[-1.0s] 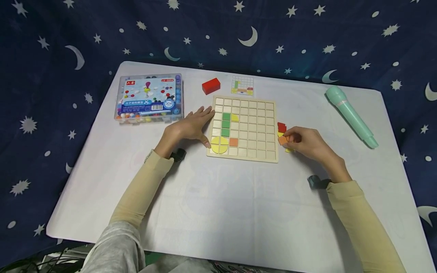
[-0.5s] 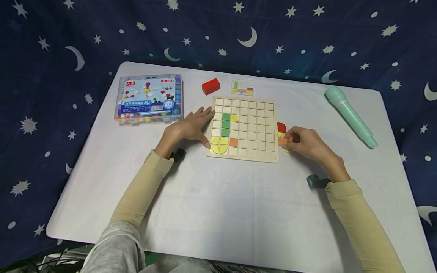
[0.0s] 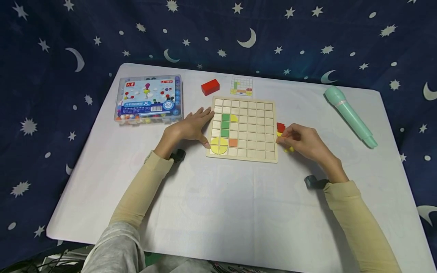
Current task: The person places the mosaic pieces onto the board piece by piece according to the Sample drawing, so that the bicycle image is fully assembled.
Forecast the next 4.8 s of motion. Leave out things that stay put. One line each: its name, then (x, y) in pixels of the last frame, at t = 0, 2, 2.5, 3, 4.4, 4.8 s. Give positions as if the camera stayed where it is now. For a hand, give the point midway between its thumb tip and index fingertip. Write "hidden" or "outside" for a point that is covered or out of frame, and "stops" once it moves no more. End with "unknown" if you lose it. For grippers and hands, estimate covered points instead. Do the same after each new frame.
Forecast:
orange square tile: (280, 140) (242, 142) stops
right hand: (283, 140) (246, 143) (246, 144) (260, 141) (291, 137) (292, 138)

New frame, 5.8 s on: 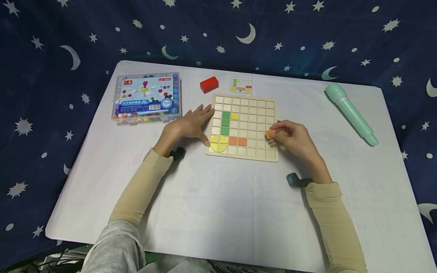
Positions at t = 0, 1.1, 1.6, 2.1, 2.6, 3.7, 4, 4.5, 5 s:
orange square tile: (270, 133) (253, 142) stops
right hand: (274, 132) (256, 142) (254, 142) (255, 143) (257, 142) (285, 123) (283, 123) stops

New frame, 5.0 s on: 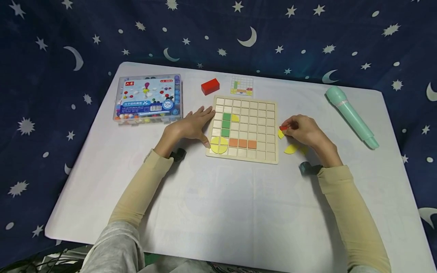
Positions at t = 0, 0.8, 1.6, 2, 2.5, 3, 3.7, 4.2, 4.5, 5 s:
red quarter-circle tile: (283, 127) (286, 129) (282, 126) (277, 125) (272, 126) (264, 132) (262, 139) stops
right hand: (285, 129) (288, 131) (282, 128) (277, 127) (272, 126) (267, 131) (264, 136) (264, 136) (271, 132) (286, 129)

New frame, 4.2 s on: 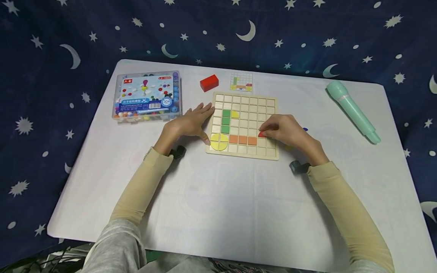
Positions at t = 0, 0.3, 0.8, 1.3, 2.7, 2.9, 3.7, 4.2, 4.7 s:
red square tile: (293, 135) (293, 135) (293, 135) (293, 134) (292, 135) (290, 130) (274, 133) (271, 134) (270, 134)
right hand: (264, 132) (272, 128) (286, 124) (297, 130) (296, 129) (295, 128) (280, 132) (276, 133) (277, 134)

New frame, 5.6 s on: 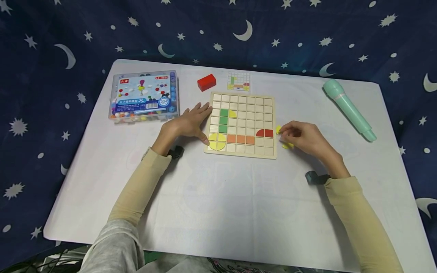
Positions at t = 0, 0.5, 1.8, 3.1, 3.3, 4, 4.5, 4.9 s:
yellow quarter-circle tile: (278, 130) (279, 129) (279, 128) (264, 137) (262, 140) stops
right hand: (284, 135) (284, 128) (282, 128) (268, 136) (265, 139) (262, 140) (268, 137) (283, 137)

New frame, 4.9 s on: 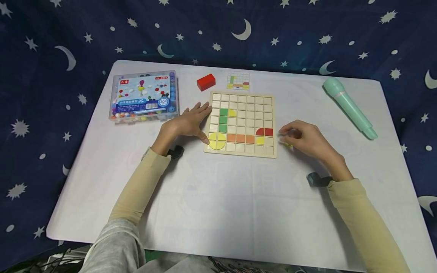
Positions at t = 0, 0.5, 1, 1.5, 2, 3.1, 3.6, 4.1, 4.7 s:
yellow quarter-circle tile: hidden (293, 140) (293, 140) (294, 140) (289, 137) (271, 140) stops
right hand: (283, 136) (292, 143) (296, 142) (294, 142) (291, 138) (276, 139) (271, 141) (271, 140) (280, 140)

